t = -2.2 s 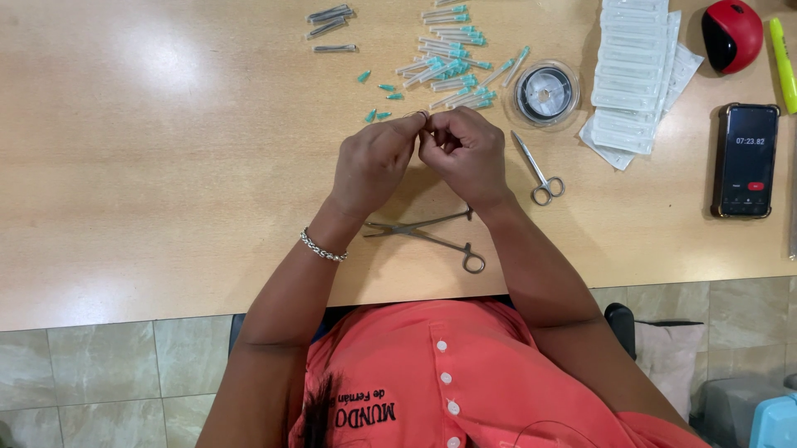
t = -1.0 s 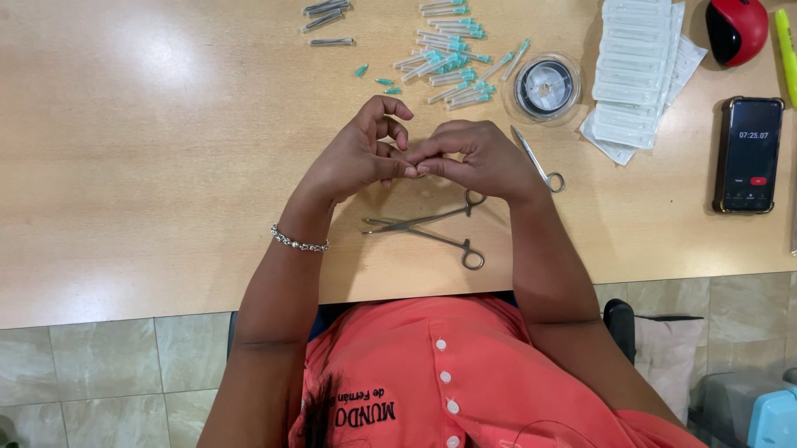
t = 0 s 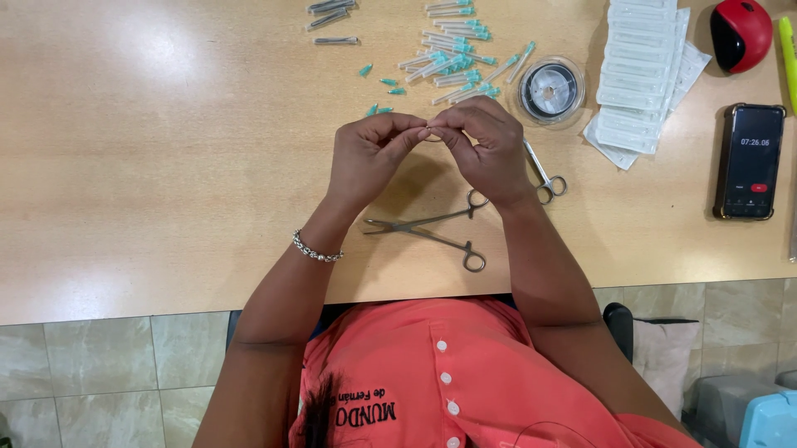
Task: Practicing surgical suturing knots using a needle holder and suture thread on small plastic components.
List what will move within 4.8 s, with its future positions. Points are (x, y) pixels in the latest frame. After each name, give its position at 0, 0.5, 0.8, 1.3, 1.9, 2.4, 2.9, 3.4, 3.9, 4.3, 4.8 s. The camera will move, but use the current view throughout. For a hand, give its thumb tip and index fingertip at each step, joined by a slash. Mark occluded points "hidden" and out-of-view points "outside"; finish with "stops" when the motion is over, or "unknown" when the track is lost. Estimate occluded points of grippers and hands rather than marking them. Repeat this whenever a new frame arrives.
black suture thread: (431, 136) (431, 137) (431, 132) (424, 148) (423, 143) (421, 136) (419, 128) (438, 119) (425, 128) (419, 131) (418, 134)
clear plastic needle cap: hidden hidden hidden hidden hidden hidden (398, 164) (404, 147) (411, 129) (410, 132) (410, 136)
left hand: (426, 128)/(426, 125) (421, 130)/(423, 131) (418, 130)/(417, 131) (416, 138)/(420, 143) (416, 134)/(418, 137) (416, 134)/(415, 136) (419, 138)/(420, 132) (401, 145)/(397, 137) (411, 133)/(414, 126) (413, 135)/(418, 128) (413, 136)/(419, 132)
right hand: (433, 122)/(434, 122) (430, 123)/(429, 124) (415, 145)/(415, 102) (413, 140)/(404, 113) (412, 148)/(407, 108) (414, 136)/(409, 121) (429, 128)/(427, 127) (443, 116)/(444, 115) (435, 123)/(434, 124) (430, 127)/(430, 129) (425, 129)/(426, 130)

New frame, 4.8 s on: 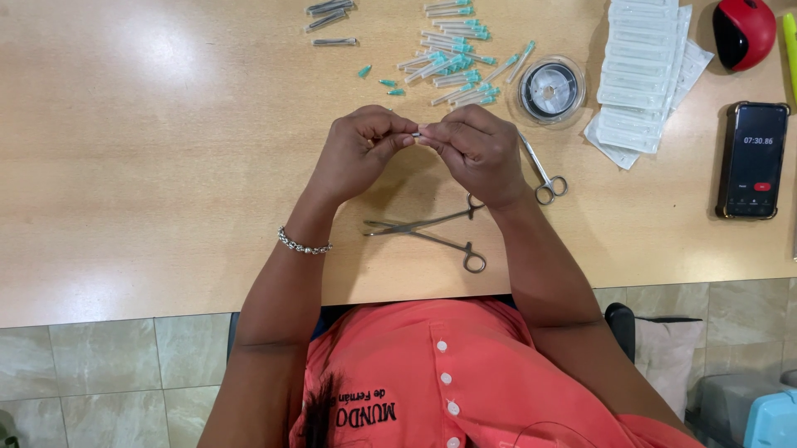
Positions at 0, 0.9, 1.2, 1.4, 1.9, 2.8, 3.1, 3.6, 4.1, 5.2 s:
right hand: (423, 129)/(424, 130) (413, 151)/(425, 141) (423, 130)/(426, 126) (424, 129)/(426, 127) (413, 152)/(412, 129) (418, 150)/(417, 136) (421, 142)/(421, 132) (422, 148)/(420, 135) (424, 143)/(423, 134) (424, 140)/(426, 136)

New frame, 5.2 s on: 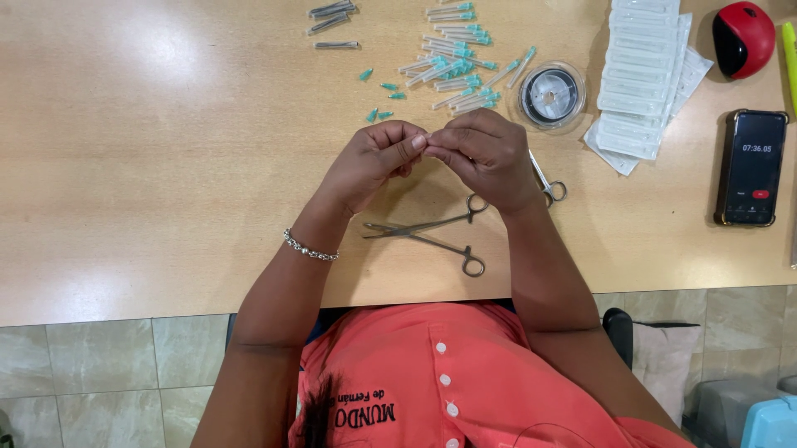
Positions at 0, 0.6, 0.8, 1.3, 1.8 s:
left hand: (424, 141)/(428, 144) (420, 135)/(426, 141) (418, 131)/(423, 138) (415, 130)/(417, 136) (414, 129)/(416, 133)

